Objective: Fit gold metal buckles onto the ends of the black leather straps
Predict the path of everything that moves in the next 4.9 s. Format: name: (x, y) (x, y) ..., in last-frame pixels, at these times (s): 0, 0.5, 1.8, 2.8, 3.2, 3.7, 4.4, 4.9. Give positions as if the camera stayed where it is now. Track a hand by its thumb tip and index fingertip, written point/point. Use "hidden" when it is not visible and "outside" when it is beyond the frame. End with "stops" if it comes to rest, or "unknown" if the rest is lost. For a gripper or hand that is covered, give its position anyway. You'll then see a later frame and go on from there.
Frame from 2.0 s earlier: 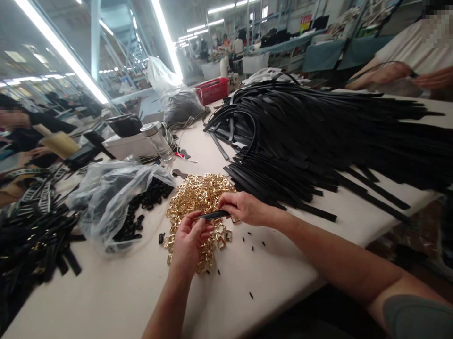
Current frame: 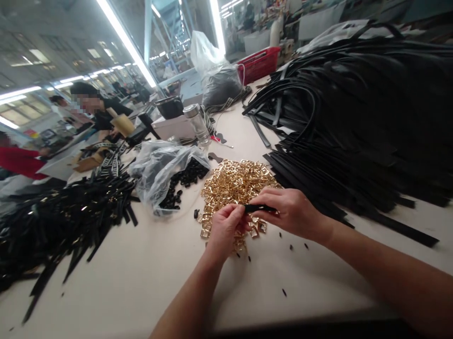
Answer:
short black leather strap: (260, 208) (256, 206) (259, 197) (256, 204) (255, 205) (257, 206) (257, 206) (258, 192)
small black keeper loop: hidden hidden (188, 183) (245, 204) (245, 205) (250, 207) (249, 206) hidden
left hand: (244, 206)/(246, 213) (233, 201)/(237, 208) (191, 184)/(190, 182) (246, 204)/(238, 198) (245, 204)/(240, 200) (249, 208)/(245, 205) (249, 206)/(247, 210) (221, 184)/(220, 186)
right hand: (255, 213)/(252, 207) (259, 208)/(265, 213) (259, 199)/(265, 201) (256, 204)/(259, 205) (256, 205)/(260, 207) (256, 205)/(251, 195) (255, 208)/(260, 209) (263, 193)/(268, 198)

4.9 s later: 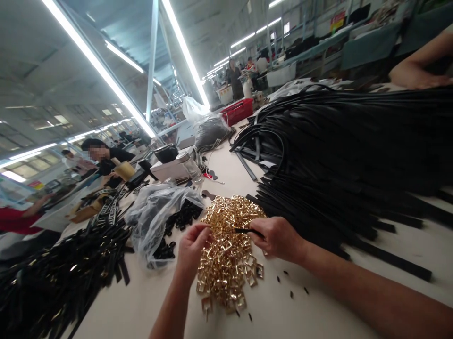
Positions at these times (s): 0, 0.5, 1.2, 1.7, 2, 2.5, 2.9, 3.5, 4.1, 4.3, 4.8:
gold metal buckle: hidden hidden hidden hidden (223, 263) (214, 242) (231, 246) (233, 246) (233, 243) (237, 245) (236, 247)
left hand: (211, 229)/(210, 229) (208, 197)/(210, 197) (173, 235)/(173, 234) (220, 284)/(216, 269) (221, 265)/(223, 266) (216, 239)/(212, 240) (234, 246)/(230, 246) (234, 246)/(231, 241) (237, 247)/(231, 239) (238, 247)/(232, 240) (239, 250)/(234, 250)
right hand: (252, 233)/(258, 237) (251, 237)/(256, 238) (250, 234)/(256, 237) (250, 236)/(254, 238) (250, 239)/(253, 239) (249, 238)/(250, 240) (243, 246)/(242, 243) (248, 252)/(246, 251) (245, 244)/(246, 246) (243, 249)/(244, 249) (243, 241)/(248, 245)

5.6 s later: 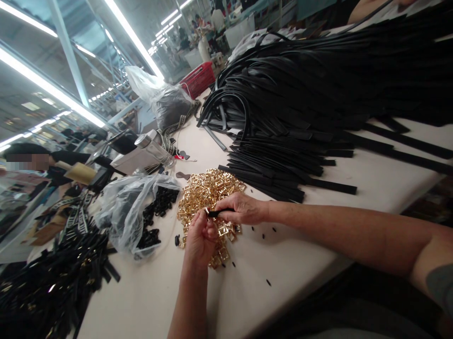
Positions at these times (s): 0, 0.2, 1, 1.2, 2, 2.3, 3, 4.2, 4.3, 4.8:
gold metal buckle: (207, 211) (211, 214) (212, 214) (213, 213) (217, 213) (212, 214) (209, 214) (217, 222) (217, 220) (217, 208)
left hand: (205, 212)/(207, 211) (210, 213)/(210, 214) (210, 214)/(209, 207) (213, 213)/(207, 210) (216, 215)/(214, 215) (209, 214)/(206, 213) (207, 212)/(203, 211) (215, 222)/(211, 223) (216, 220)/(211, 221) (203, 217)/(210, 217)
right hand: (222, 218)/(218, 221) (223, 218)/(223, 223) (220, 221)/(223, 226) (219, 220)/(224, 224) (222, 218)/(229, 221) (225, 214)/(227, 216) (228, 216)/(224, 220) (224, 222)/(223, 226) (223, 223)/(224, 226) (219, 210)/(224, 214)

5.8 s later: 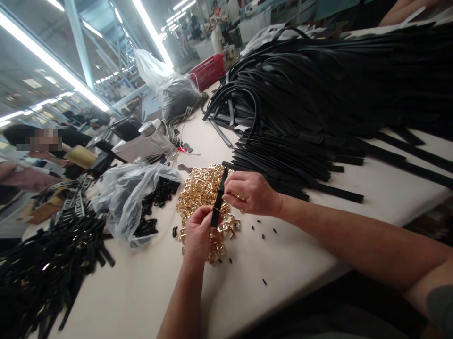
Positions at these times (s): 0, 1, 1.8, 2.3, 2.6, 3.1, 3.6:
short black leather strap: (220, 195) (210, 177) (199, 183) (202, 186) (199, 188) (202, 190) (202, 191)
small black keeper loop: hidden hidden (154, 229) (168, 208) (198, 203) (208, 202) (209, 203)
left hand: (217, 212)/(216, 212) (222, 209)/(225, 207) (154, 225)/(156, 225) (165, 206)/(169, 209) (195, 202)/(195, 203) (205, 205)/(203, 204) (206, 206)/(202, 206)
right hand: (224, 198)/(229, 201) (213, 207)/(210, 207) (216, 199)/(224, 208) (217, 202)/(217, 200) (216, 203)/(221, 201) stops

